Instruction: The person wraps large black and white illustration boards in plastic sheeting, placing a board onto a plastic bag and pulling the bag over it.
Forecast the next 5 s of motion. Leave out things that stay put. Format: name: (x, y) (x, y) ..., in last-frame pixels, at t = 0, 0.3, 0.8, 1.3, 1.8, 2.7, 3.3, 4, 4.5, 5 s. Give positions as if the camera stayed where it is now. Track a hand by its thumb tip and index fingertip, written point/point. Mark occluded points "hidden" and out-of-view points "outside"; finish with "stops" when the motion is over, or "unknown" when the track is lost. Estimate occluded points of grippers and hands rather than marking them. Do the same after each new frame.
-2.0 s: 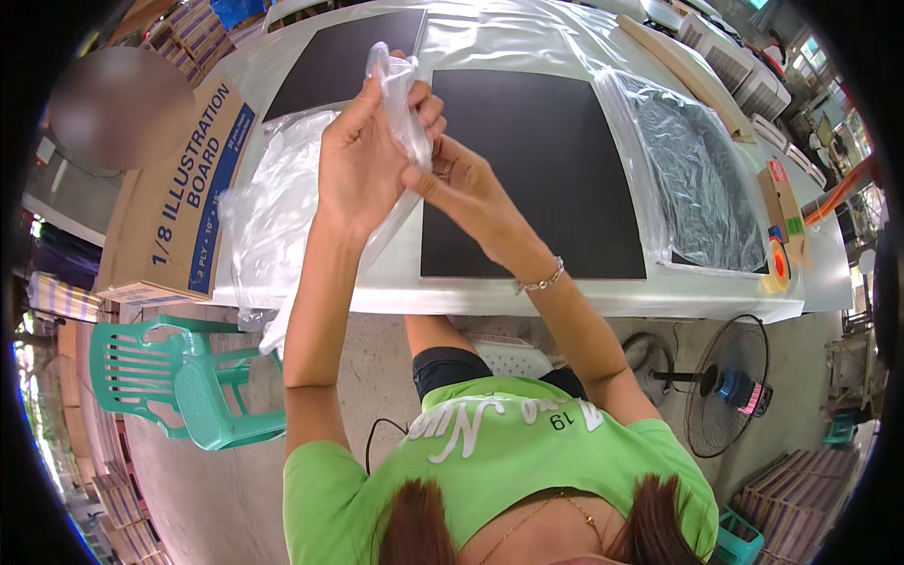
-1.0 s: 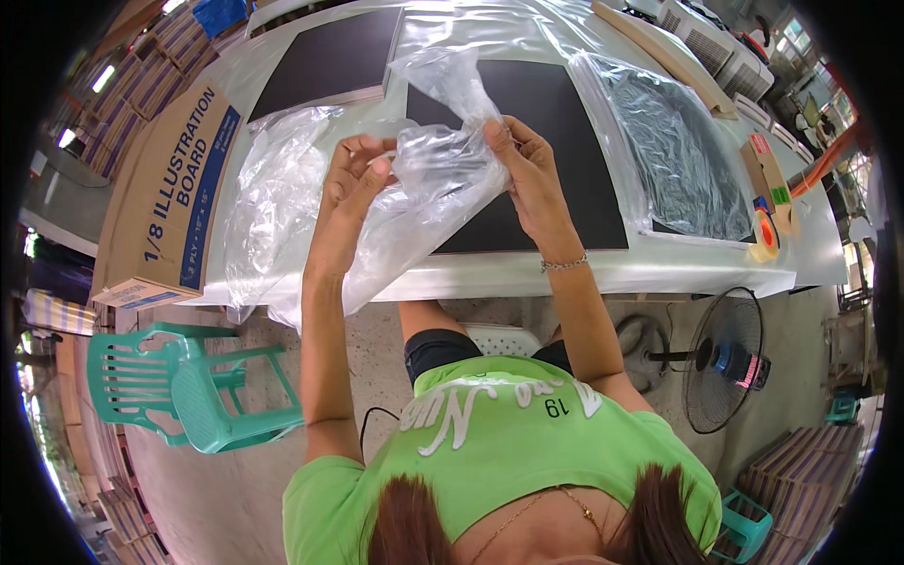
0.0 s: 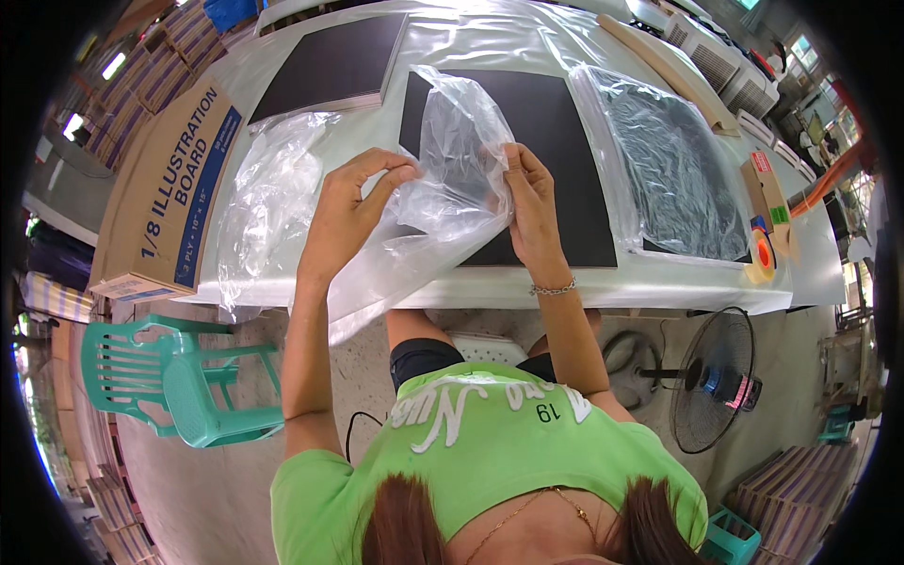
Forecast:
clear plastic bag: (431, 219) (438, 215) (418, 234) (403, 270) (471, 201) (471, 237) (464, 240) (419, 285) (392, 298) (399, 308)
left hand: (409, 175)/(414, 168) (423, 177)/(429, 181) (436, 193)/(433, 197) (454, 195)/(448, 199) (373, 237)/(362, 230) (424, 189)/(413, 127) (429, 229)/(419, 203) (447, 215)/(443, 220) (457, 232)/(450, 231) (455, 201)/(467, 212)
right hand: (510, 151)/(485, 151) (518, 155)/(488, 159) (490, 169)/(494, 140) (446, 205)/(449, 188) (654, 148)/(650, 149) (495, 194)/(499, 162) (542, 178)/(511, 178) (496, 211)/(513, 167) (470, 246)/(463, 201) (478, 231)/(482, 220)

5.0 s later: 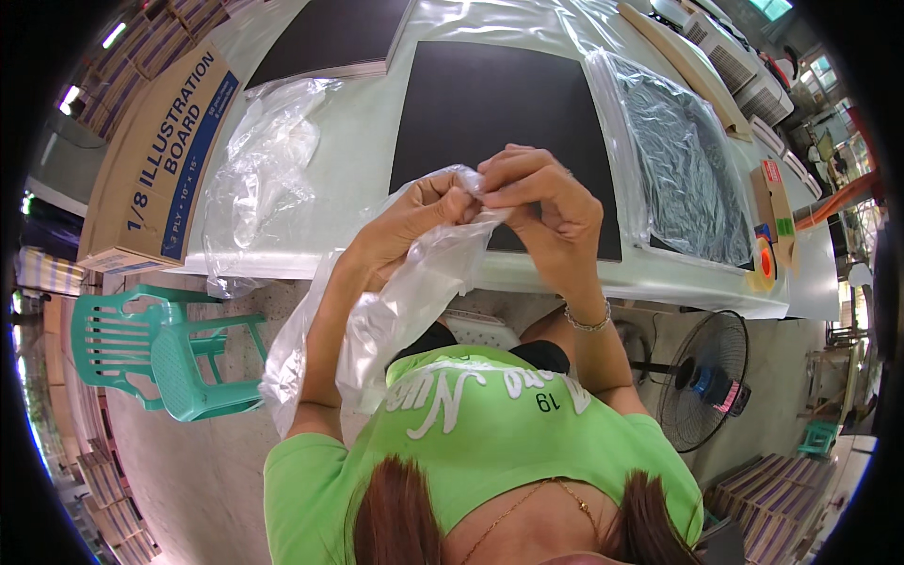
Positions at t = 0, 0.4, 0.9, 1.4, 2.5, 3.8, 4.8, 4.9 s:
clear plastic bag: (395, 297) (394, 288) (397, 285) (403, 276) (459, 262) (586, 221) (505, 270) (498, 281)
left hand: (463, 182)/(475, 194) (484, 202)/(478, 208) (484, 185)/(491, 205) (480, 187)/(502, 195) (401, 135)/(433, 156) (441, 262)/(462, 260) (359, 267)/(369, 234) (359, 278)/(372, 244)
right hand: (487, 218)/(494, 206) (497, 218)/(495, 198) (507, 220)/(510, 197) (514, 219)/(520, 200) (575, 310)/(540, 294) (741, 225)/(718, 167) (628, 288)/(634, 282) (632, 288)/(632, 286)

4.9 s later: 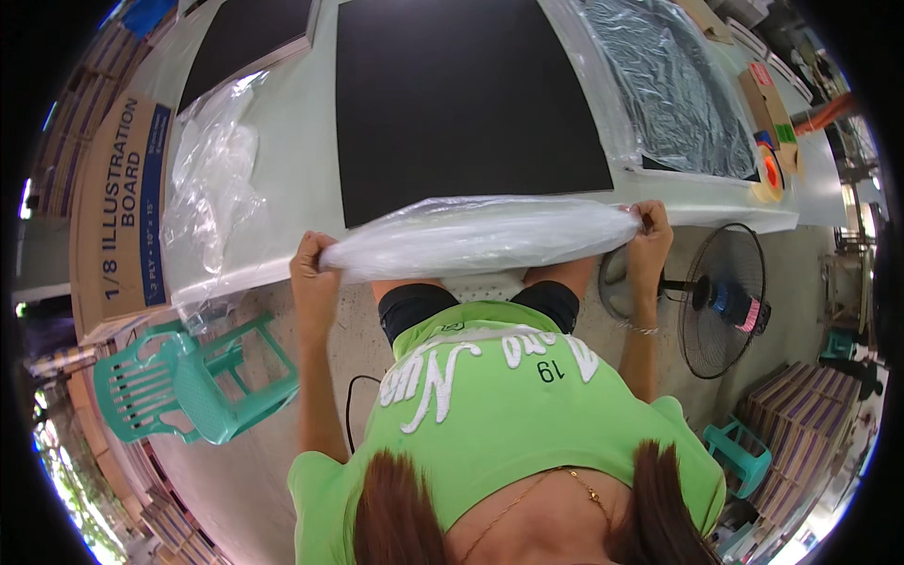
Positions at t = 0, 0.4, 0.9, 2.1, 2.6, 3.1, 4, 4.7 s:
clear plastic bag: (477, 237) (482, 241) (481, 240) (489, 162) hidden hidden hidden outside
large black and white illustration board: (459, 96) (445, 97) (482, 98) (479, 89) outside outside outside outside
left hand: (333, 270)/(335, 233) (366, 273)/(345, 210) (368, 267)/(348, 212) (294, 224)/(289, 199) unknown
right hand: (630, 216)/(630, 214) (612, 230)/(611, 176) (608, 234)/(608, 184) (659, 144)/(646, 107) unknown

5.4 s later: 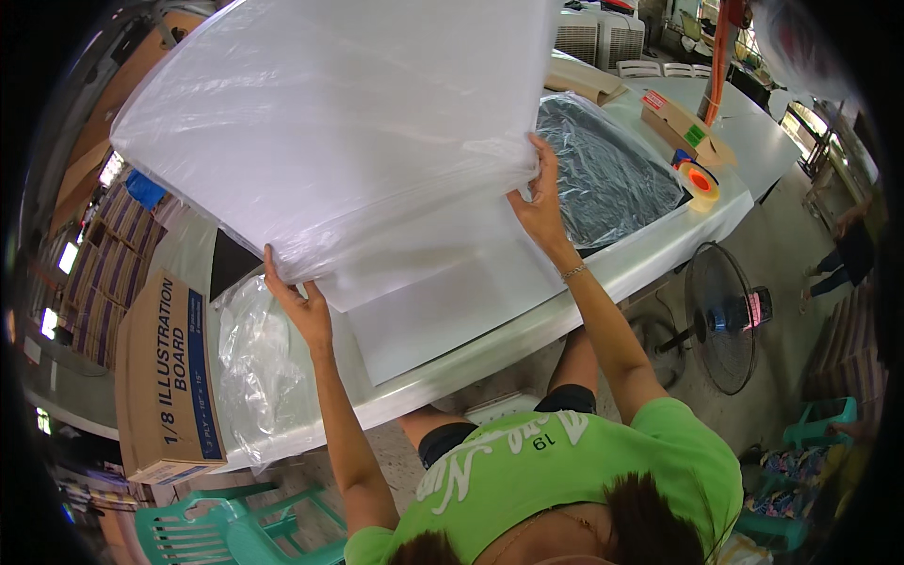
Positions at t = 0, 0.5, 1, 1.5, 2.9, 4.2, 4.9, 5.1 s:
clear plastic bag: (353, 127) (341, 130) (339, 135) (437, 252) (449, 323) (446, 301) (425, 237) (477, 196)
large black and white illustration board: (370, 148) (366, 168) (364, 170) (457, 295) (452, 326) (446, 301) (425, 237) (477, 196)
left hand: (309, 272)/(266, 250) (283, 264)/(267, 268) (281, 289)/(276, 287) (340, 379)/(336, 360) (381, 491)/(383, 472) (378, 457)/(375, 448) (404, 432)/(378, 417) (440, 367)/(414, 348)
right hand: (507, 187)/(531, 138) (517, 176)/(529, 146) (524, 183)/(529, 176) (572, 305)/(565, 283) (616, 386)/(602, 371) (610, 356)/(590, 355) (593, 312)/(591, 295) (640, 249)/(641, 235)

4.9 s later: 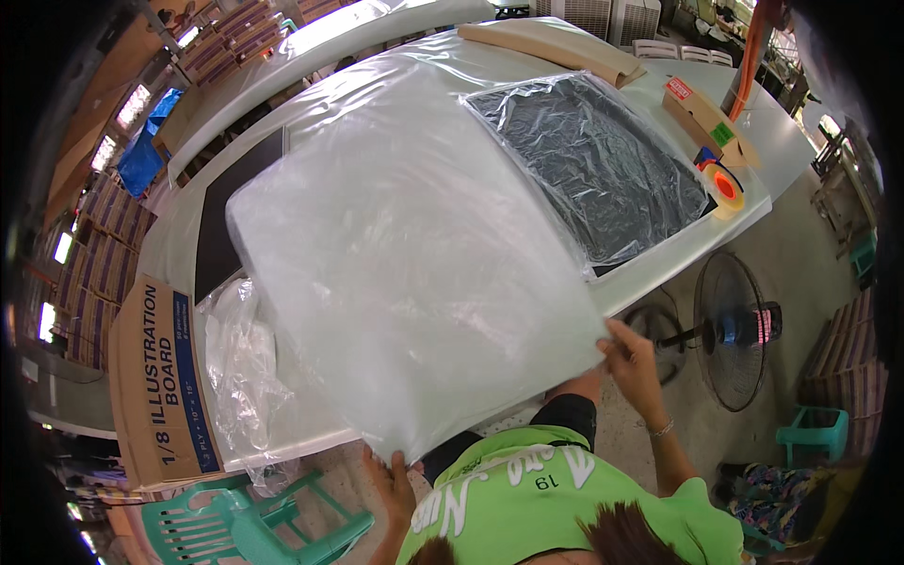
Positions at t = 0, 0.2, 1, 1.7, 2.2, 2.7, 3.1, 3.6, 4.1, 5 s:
clear plastic bag: (417, 254) (478, 207) (584, 161) (571, 166) stops
large black and white illustration board: (417, 254) (478, 207) (584, 161) (571, 166) stops
left hand: (399, 455)/(371, 438) (435, 394)/(407, 371) (584, 265)/(546, 236) (561, 273)/(544, 239) (307, 440)/(309, 439) (243, 388)/(241, 376) (241, 373)/(241, 373) (246, 358)/(240, 355) (232, 364)/(227, 359) (230, 372)/(223, 369)
right hand: (604, 341)/(603, 319) (662, 271)/(663, 253) (702, 198)/(706, 189) (654, 218)/(658, 201) (604, 268)/(593, 261) (587, 266)/(575, 262) (586, 281)/(571, 274) (570, 282)/(555, 278) (571, 291)/(561, 288) (559, 293)/(551, 293)

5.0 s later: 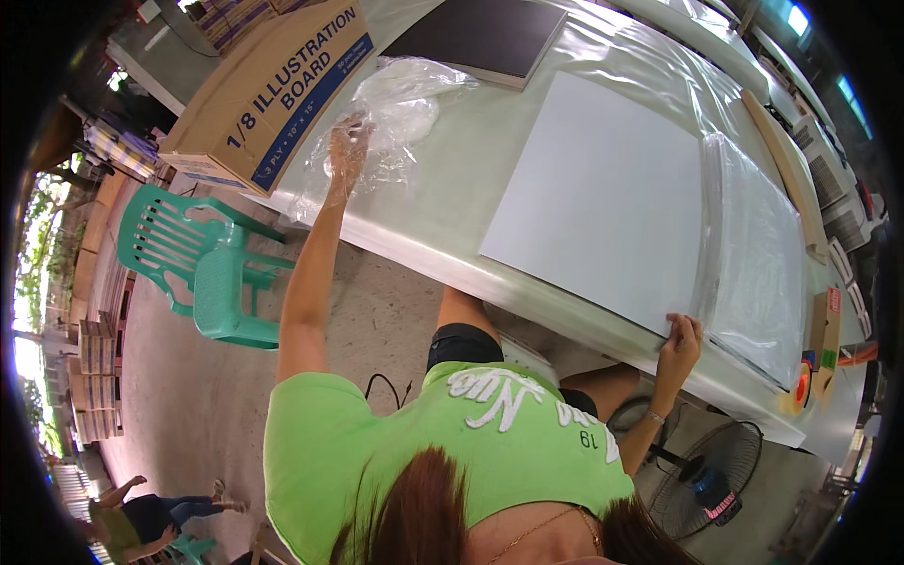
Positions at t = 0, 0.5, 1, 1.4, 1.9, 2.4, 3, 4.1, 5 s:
clear plastic bag: hidden (361, 132) (364, 136) (348, 144) (330, 99) (319, 76) (282, 77) (642, 261) (570, 329)
left hand: (374, 123)/(366, 116) (334, 93)/(347, 87) (353, 160)/(344, 164) (289, 171)/(288, 178) (239, 39)/(243, 43) outside (187, 15)/outside (509, 257)/(548, 256) (600, 285)/(603, 276)
right hand: (678, 324)/(674, 318) (674, 323)/(672, 316) (673, 323)/(671, 315) (674, 318)/(671, 311) (674, 316)/(670, 310) (675, 315)/(672, 311) (665, 286)/(661, 278) (715, 273)/(722, 264) (646, 413)/(655, 407)

